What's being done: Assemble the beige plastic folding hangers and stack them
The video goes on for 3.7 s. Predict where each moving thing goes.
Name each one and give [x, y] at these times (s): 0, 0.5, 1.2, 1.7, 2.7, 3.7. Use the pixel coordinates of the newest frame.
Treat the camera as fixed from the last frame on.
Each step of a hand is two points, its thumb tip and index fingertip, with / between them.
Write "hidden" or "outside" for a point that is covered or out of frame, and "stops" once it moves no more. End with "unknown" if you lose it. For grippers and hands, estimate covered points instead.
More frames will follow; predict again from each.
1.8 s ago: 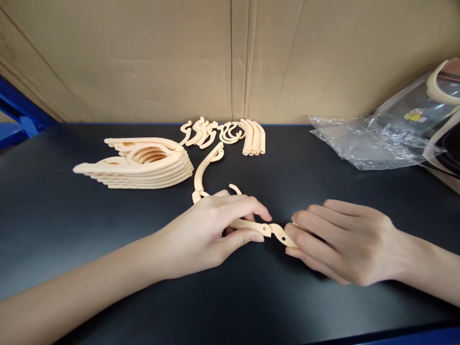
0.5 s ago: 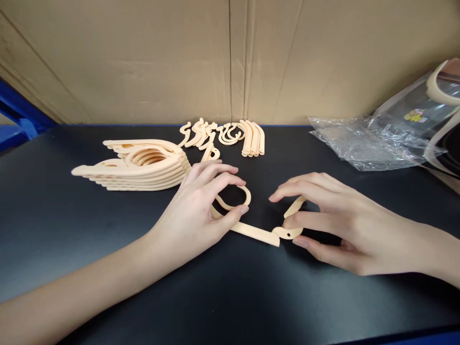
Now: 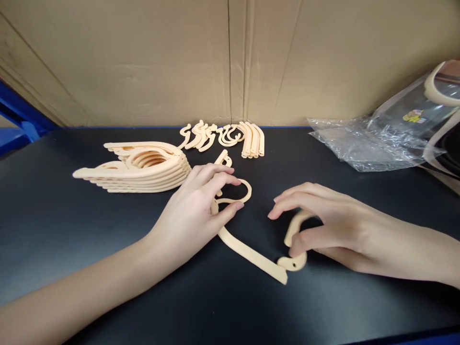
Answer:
beige folding hanger: [224, 233] [225, 229] [231, 225] [247, 229] [258, 231] [258, 201]
left hand: [239, 201]/[241, 188] [232, 193]/[236, 182] [229, 189]/[239, 183] [229, 196]/[249, 193] [247, 245]/[269, 193] [250, 217]/[257, 177]

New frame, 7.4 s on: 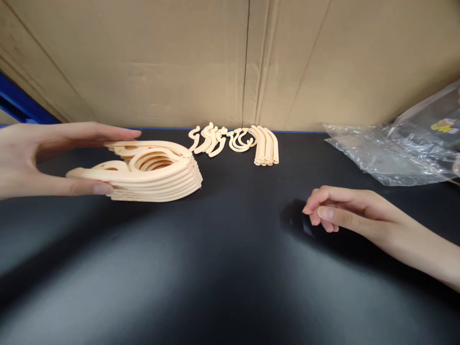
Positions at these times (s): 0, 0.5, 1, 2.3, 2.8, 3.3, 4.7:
beige notched hanger end piece: hidden hidden hidden hidden [243, 198] [268, 224] [248, 231]
beige notched hanger end piece: hidden hidden hidden hidden [255, 200] hidden [256, 232]
right hand: [313, 213]/[308, 219] [312, 215]/[306, 218] [310, 212]/[304, 218] [217, 151]/[224, 158] [271, 232]/[266, 232] unknown

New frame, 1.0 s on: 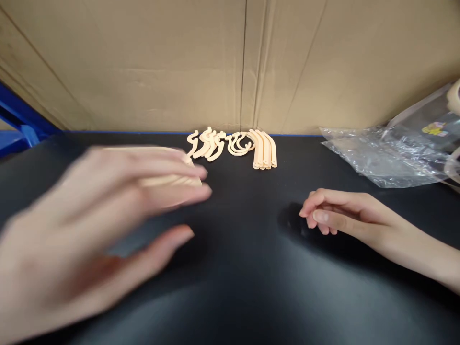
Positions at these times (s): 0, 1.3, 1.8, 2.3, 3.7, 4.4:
beige notched hanger end piece: hidden hidden [242, 203] [268, 229] [248, 236] [248, 235]
beige notched hanger end piece: hidden hidden [254, 205] hidden [256, 237] [256, 236]
right hand: [309, 217]/[303, 222] [216, 156]/[223, 163] [271, 236]/[266, 237] unknown

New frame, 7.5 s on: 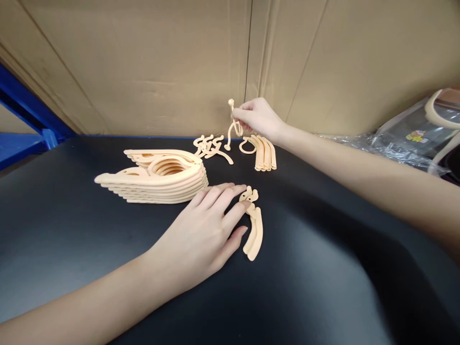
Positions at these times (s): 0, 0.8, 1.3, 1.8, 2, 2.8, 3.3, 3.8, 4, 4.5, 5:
beige notched hanger end piece: [252, 226] [252, 226] [252, 226] [252, 226] [252, 226] [252, 226] [252, 226] [252, 226] [251, 225] [252, 224] [255, 239]
beige notched hanger end piece: [259, 227] [259, 227] [258, 227] [257, 227] [258, 226] [258, 227] [257, 226] [257, 226] [257, 226] [257, 226] [261, 241]
beige hanger hook: [234, 120] [271, 172] [270, 201] [289, 225] stops
beige hanger hook: [230, 134] [196, 146] [196, 146] [196, 146] [197, 145] [228, 144] [229, 148] [225, 146] stops
beige curved hanger arm: hidden hidden hidden hidden hidden hidden hidden hidden [272, 154] [267, 142] [274, 190]
beige curved hanger arm: hidden hidden hidden hidden hidden hidden hidden hidden [275, 154] [272, 141] [274, 184]
left hand: [243, 221]/[250, 205] [242, 222]/[249, 206] [242, 222]/[248, 207] [242, 223]/[249, 206] [242, 222]/[250, 206] [242, 224]/[250, 205] [243, 223]/[250, 206] [243, 223]/[250, 206] [243, 223]/[249, 206] [243, 222]/[251, 199] [245, 230]/[260, 218]
right hand: [233, 114]/[240, 123] [260, 159]/[285, 158] [276, 210]/[292, 230] [220, 144]/[211, 145] [221, 146]/[216, 149] [231, 127]/[235, 135] [226, 142]/[235, 134] [238, 134]/[240, 128] [253, 142]/[264, 139] [264, 145]/[267, 133] [277, 192]/[280, 185]

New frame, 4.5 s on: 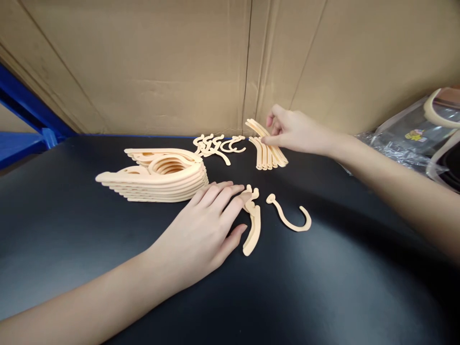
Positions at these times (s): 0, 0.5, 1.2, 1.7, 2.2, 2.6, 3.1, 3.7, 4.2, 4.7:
beige notched hanger end piece: [252, 222] [256, 237] [237, 256] [239, 266] stops
beige notched hanger end piece: [257, 224] [262, 239] [241, 259] [254, 287] stops
beige hanger hook: [289, 223] [289, 223] [284, 241] [298, 189] [308, 174] [313, 171] [294, 191] [290, 204] [289, 202] [290, 197]
beige curved hanger arm: [267, 141] [274, 188] [275, 190] [272, 190] [269, 198] [277, 198] [260, 255] [253, 219] [254, 227] [236, 210]
beige curved hanger arm: [272, 140] [274, 182] stops
left hand: [243, 220]/[251, 198] [245, 228]/[260, 217] [254, 233]/[257, 232] [242, 204]/[250, 195] [242, 204]/[234, 201] [237, 193]/[232, 197] [243, 195]/[250, 201] [255, 222]/[256, 221] [236, 236]/[255, 225] [254, 225]/[256, 227]
right hand: [264, 144]/[266, 132] [277, 190]/[280, 184] [295, 225]/[297, 230] [291, 200]/[302, 208] [304, 181]/[306, 195] [304, 176]/[301, 180] [291, 191]/[280, 166] [285, 208]/[277, 211] [287, 219]/[279, 214] [289, 212]/[278, 205]

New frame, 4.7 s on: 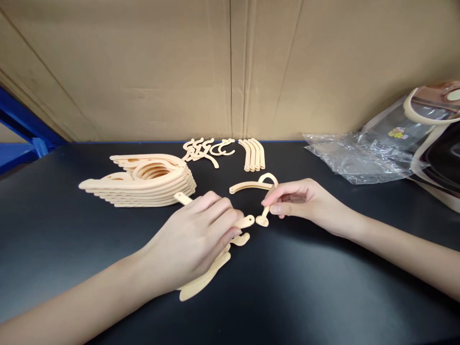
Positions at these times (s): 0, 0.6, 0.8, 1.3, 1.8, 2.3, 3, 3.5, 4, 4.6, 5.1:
beige hanger hook: [271, 198] [270, 198] [270, 198] [270, 198] [271, 199] [270, 198] [269, 199] [268, 201] [241, 171] [225, 182] [225, 187]
beige curved hanger arm: [217, 213] [219, 212] [219, 212] [215, 214] [216, 213] [213, 211] [207, 209] [207, 210] [213, 228] [193, 248] [194, 253]
beige curved hanger arm: [258, 185] [258, 185] [258, 185] [258, 185] [258, 185] [258, 185] [258, 185] [258, 185] [263, 185] [265, 200] [264, 219]
left hand: [236, 227]/[240, 229] [241, 228]/[250, 222] [240, 229]/[253, 222] [241, 228]/[247, 222] [242, 228]/[249, 221] [236, 226]/[251, 217] [237, 221]/[247, 211] [236, 220]/[248, 209] [232, 218]/[236, 205] [223, 198]/[232, 210] [235, 202]/[235, 212]
right hand: [270, 213]/[261, 207] [269, 214]/[265, 209] [267, 213]/[262, 208] [266, 208]/[260, 202] [269, 209]/[261, 204] [265, 210]/[261, 209] [264, 206]/[262, 213] [262, 207]/[258, 214] [276, 191]/[265, 183] [283, 200]/[260, 201] [265, 223]/[257, 214]

